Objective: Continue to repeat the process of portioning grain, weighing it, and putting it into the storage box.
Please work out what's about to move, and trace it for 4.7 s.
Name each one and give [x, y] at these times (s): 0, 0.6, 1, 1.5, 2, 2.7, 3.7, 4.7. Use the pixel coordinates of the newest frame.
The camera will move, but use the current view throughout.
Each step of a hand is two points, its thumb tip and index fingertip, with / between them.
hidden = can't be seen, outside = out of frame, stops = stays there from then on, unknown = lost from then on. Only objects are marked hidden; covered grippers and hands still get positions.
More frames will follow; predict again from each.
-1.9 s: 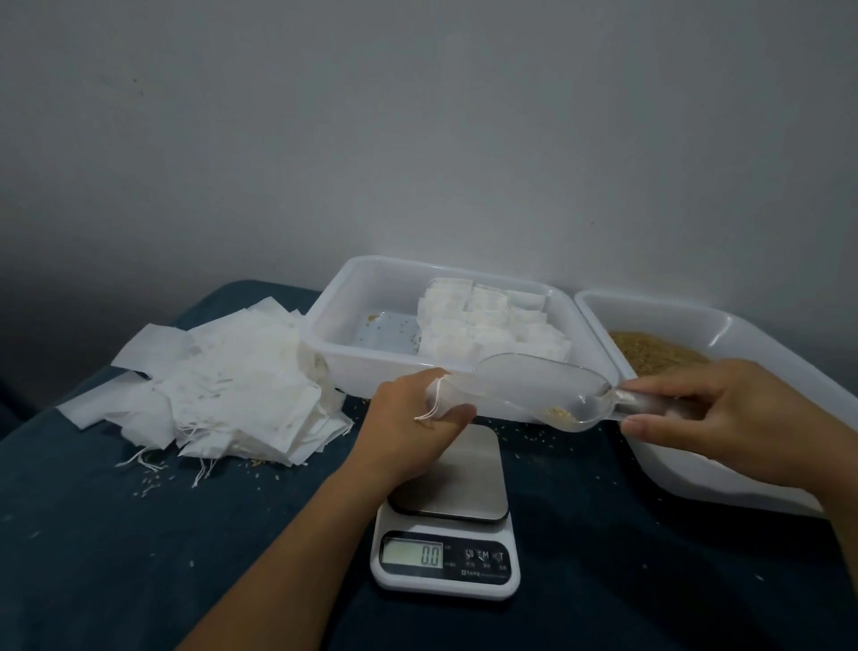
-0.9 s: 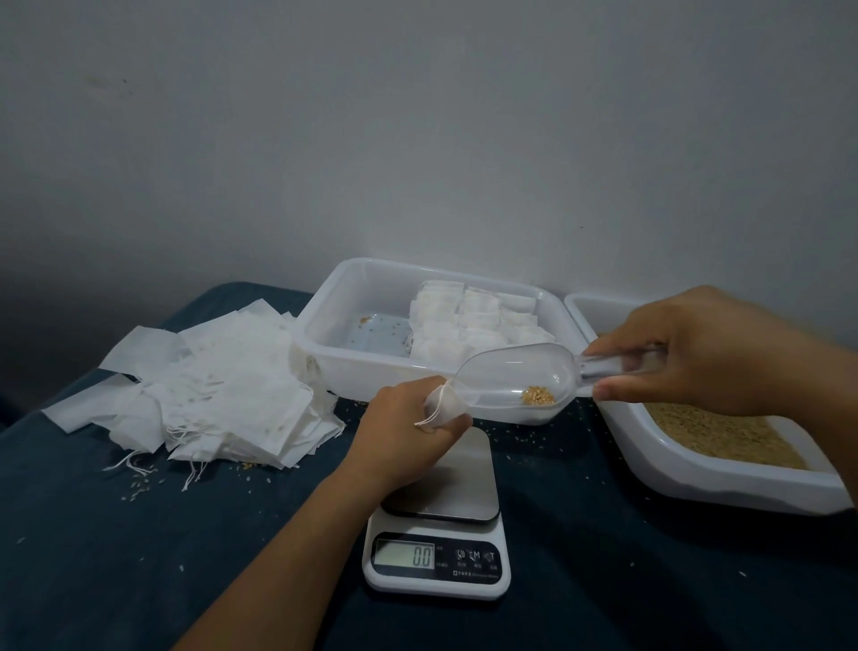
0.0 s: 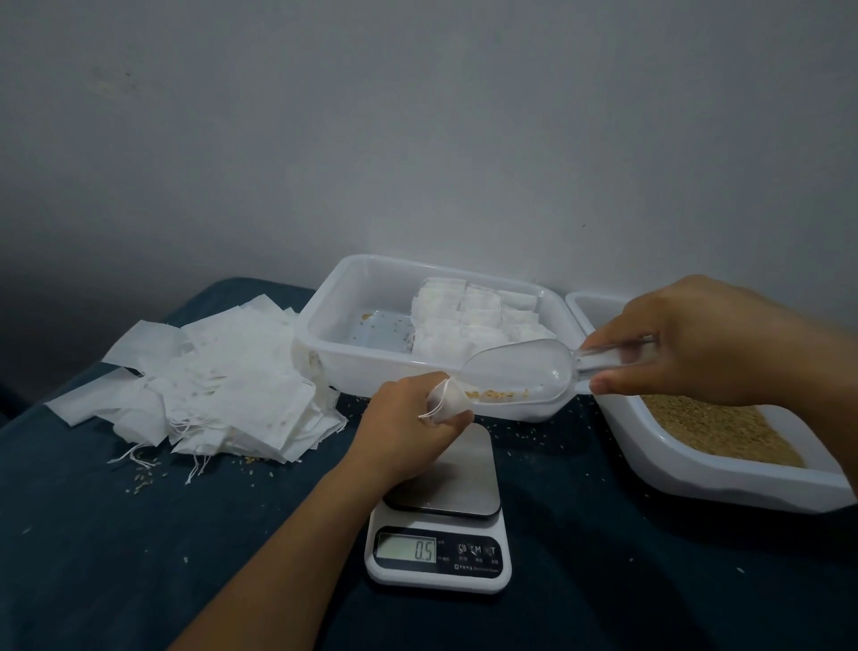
clear plastic scoop: [534, 373] [542, 374] [480, 322] [504, 318] [479, 333] [511, 341] [659, 399] hidden
white drawstring filter bag: [448, 399] [443, 386] [464, 388] [483, 428] [457, 442] [456, 445] [452, 445] [456, 414]
left hand: [468, 410]/[455, 414] [468, 399]/[457, 402] [483, 402]/[475, 393] [476, 414]/[477, 404] [439, 411]/[444, 390] [380, 393]/[377, 380] [429, 394]/[423, 396] [446, 396]/[439, 372]
right hand: [593, 386]/[573, 352] [610, 412]/[591, 376] [491, 406]/[507, 398] [491, 398]/[518, 412] [471, 406]/[500, 420] [534, 374]/[533, 367] [670, 411]/[686, 417] [473, 403]/[464, 375]

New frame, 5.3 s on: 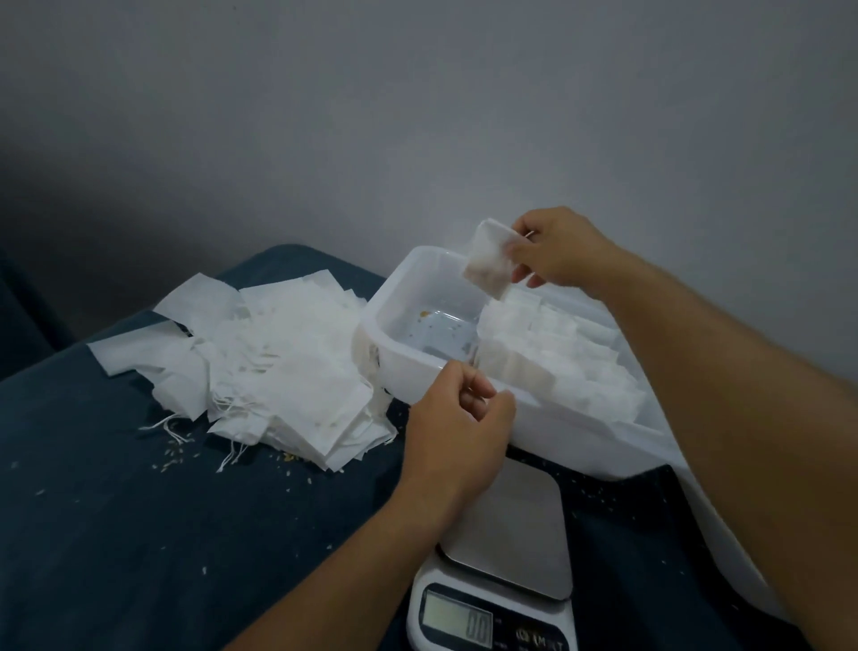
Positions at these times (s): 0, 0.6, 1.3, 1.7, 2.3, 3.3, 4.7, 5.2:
white drawstring filter bag: [492, 258] [465, 298] [475, 298] stops
white drawstring filter bag: hidden [316, 413] [316, 413] [311, 377] [550, 344] [556, 450] [535, 513] [550, 495]
left hand: [504, 394]/[493, 400] [511, 409]/[501, 395] unknown
right hand: [510, 243]/[509, 252] [483, 296]/[487, 287] [324, 423]/[306, 374] [339, 400]/[339, 404] [604, 359]/[606, 364] [601, 459]/[597, 469] [594, 508]/[601, 505] [600, 531]/[630, 574]

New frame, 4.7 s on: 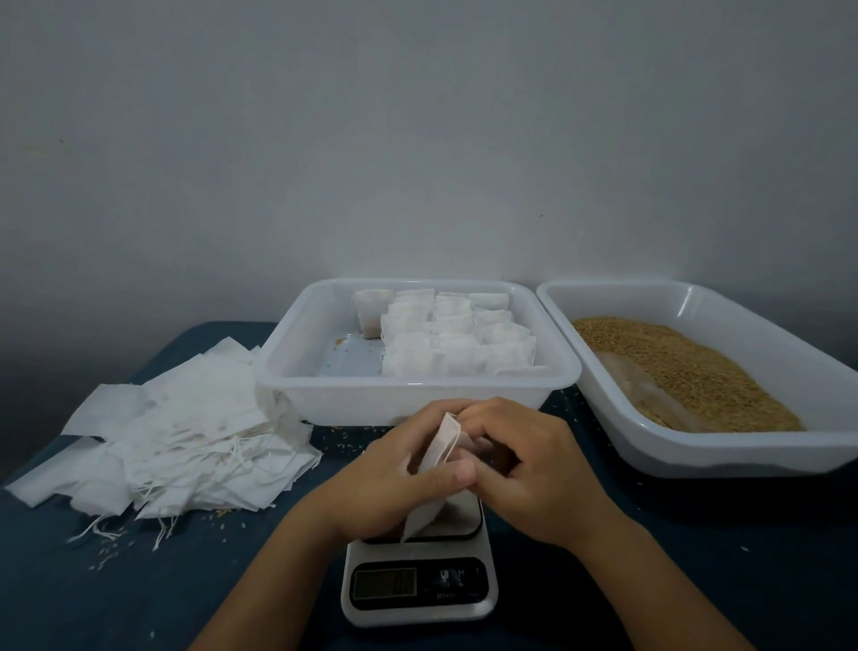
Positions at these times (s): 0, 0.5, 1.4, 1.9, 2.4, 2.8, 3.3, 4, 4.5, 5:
clear plastic scoop: [643, 389] [643, 389] [636, 383] [632, 380] [628, 354] [608, 349] [620, 299] [493, 356] [489, 397] [481, 400]
white drawstring filter bag: [432, 472] [433, 454] [440, 435] [441, 434] [442, 434] [441, 431] [418, 411] [398, 403] [410, 413] [416, 420]
left hand: [477, 464]/[483, 411] [453, 491]/[474, 458] [466, 469]/[457, 451] [467, 461]/[464, 444] [463, 455]/[453, 445] [459, 450]/[447, 440] [444, 423]/[440, 403] [423, 413]/[417, 400] [427, 424]/[419, 414] [438, 429]/[429, 416]
right hand: [455, 448]/[460, 444] [446, 464]/[463, 486] [580, 331]/[581, 310] [657, 408]/[673, 415] [648, 350]/[662, 358] [610, 350]/[625, 366] [636, 317]/[644, 339] [559, 382]/[549, 364] [561, 397]/[548, 381] [547, 389]/[539, 373]

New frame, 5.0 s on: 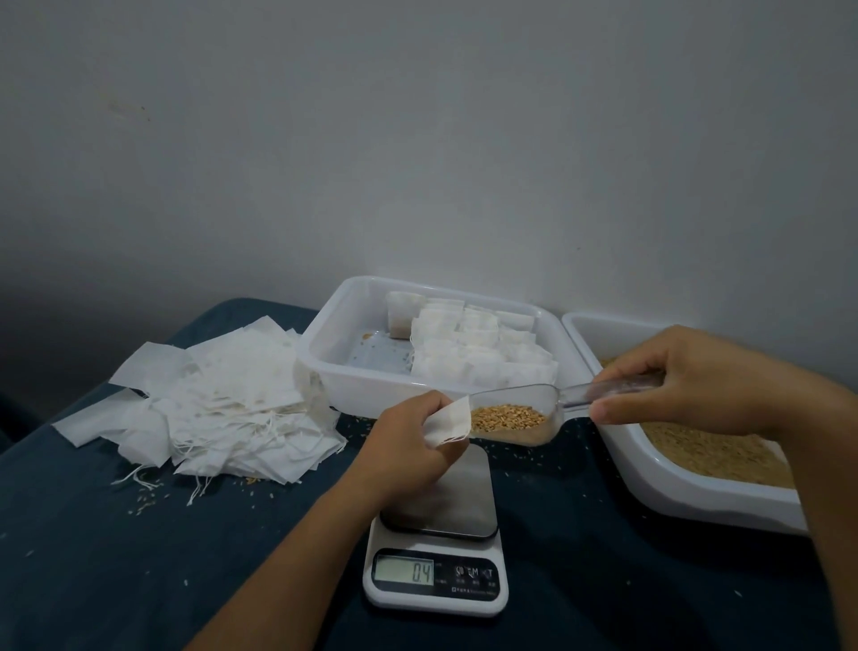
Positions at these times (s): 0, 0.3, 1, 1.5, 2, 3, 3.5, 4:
clear plastic scoop: [526, 413] [528, 411] [529, 406] [534, 406] [532, 409] [481, 311] [453, 339] [437, 370]
white drawstring filter bag: [448, 423] [450, 423] [449, 422] [444, 418] [441, 409] [469, 424] [454, 436] [442, 462]
left hand: [467, 434]/[460, 421] [470, 434]/[463, 425] [471, 434]/[462, 429] [469, 429]/[458, 426] [467, 419]/[459, 419] [472, 404]/[478, 407] [451, 415]/[457, 410] [430, 440]/[431, 417]
right hand: [591, 413]/[581, 397] [589, 405]/[580, 388] [599, 398]/[585, 382] [608, 403]/[594, 388] [608, 440]/[591, 419] [493, 404]/[516, 412] [475, 427]/[500, 432] [462, 447]/[493, 445]

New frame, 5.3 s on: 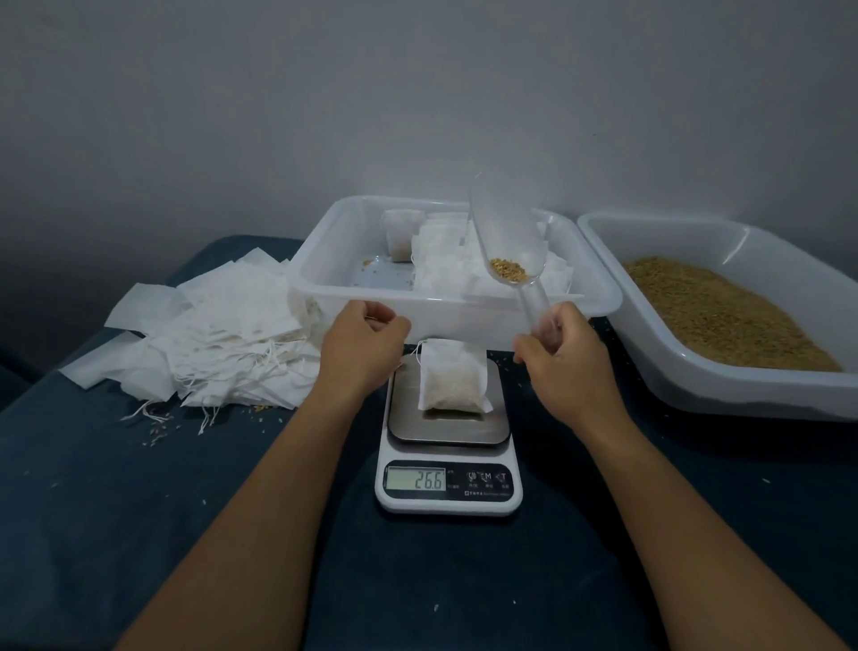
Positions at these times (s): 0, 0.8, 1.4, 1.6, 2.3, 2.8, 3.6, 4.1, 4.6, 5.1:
clear plastic scoop: [512, 242] [499, 249] [676, 293] [676, 323] hidden hidden hidden hidden [688, 329] [688, 329]
white drawstring filter bag: [453, 377] [453, 377] [457, 375] [457, 356] [420, 276] [389, 228] [400, 236] stops
white drawstring filter bag: hidden hidden hidden hidden hidden hidden [263, 322] [265, 329] [418, 249] [486, 321]
left hand: [401, 319]/[392, 316] [420, 331]/[410, 325] [442, 333]/[439, 322] [445, 317]/[440, 302] [392, 259]/[377, 260] [417, 301]/[402, 291] [406, 310]/[402, 292] unknown
right hand: [517, 340]/[535, 344] [514, 313]/[529, 308] [695, 307]/[715, 316] [678, 331]/[694, 347] [423, 251]/[426, 246] [400, 208]/[400, 211] [245, 289]/[245, 281] [273, 320]/[271, 322] [469, 242]/[466, 234] [493, 305]/[502, 295]

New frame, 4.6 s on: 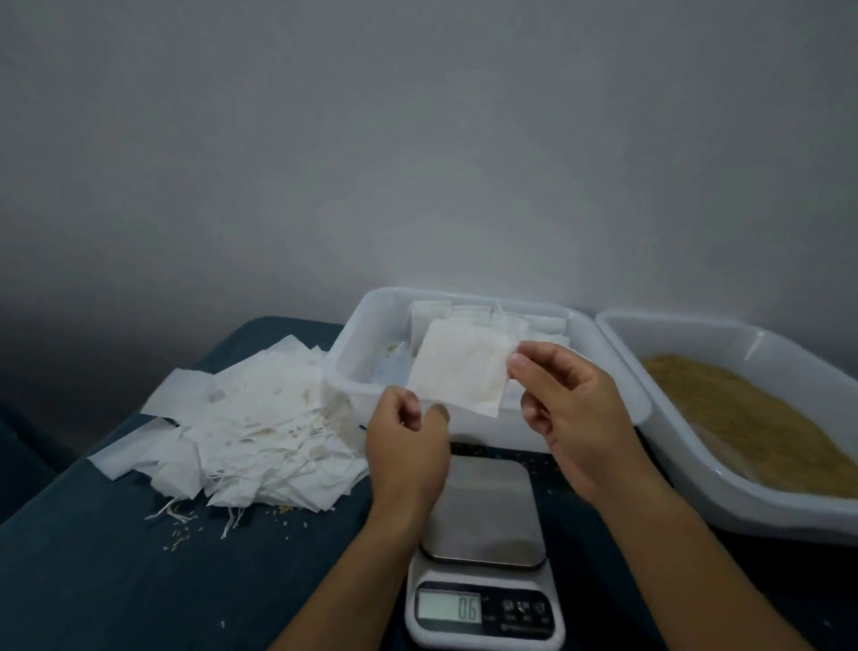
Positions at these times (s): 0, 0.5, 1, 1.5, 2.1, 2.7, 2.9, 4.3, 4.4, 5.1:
clear plastic scoop: [717, 450] [717, 450] [717, 450] [717, 450] [717, 450] [717, 450] [717, 450] [697, 398] [687, 398] [670, 307]
white drawstring filter bag: [463, 366] [526, 438] [510, 442] [506, 459] [502, 459] [513, 486] [514, 465] [512, 462] [510, 458] [483, 425]
left hand: [433, 413]/[422, 417] [537, 444]/[531, 427] [490, 427]/[491, 412] [500, 438]/[497, 415] [527, 497]/[543, 450] [529, 531]/[534, 500] [532, 512]/[531, 484] [531, 496]/[531, 474] [530, 492]/[529, 466] [511, 450]/[509, 421]
right hand: [510, 360]/[507, 353] [531, 419]/[540, 411] [517, 440]/[520, 432] [508, 474]/[509, 451] [525, 465]/[511, 461] [529, 468]/[533, 518] [587, 418]/[557, 433] [719, 407]/[724, 415] [693, 405]/[707, 419] [702, 353]/[700, 345]

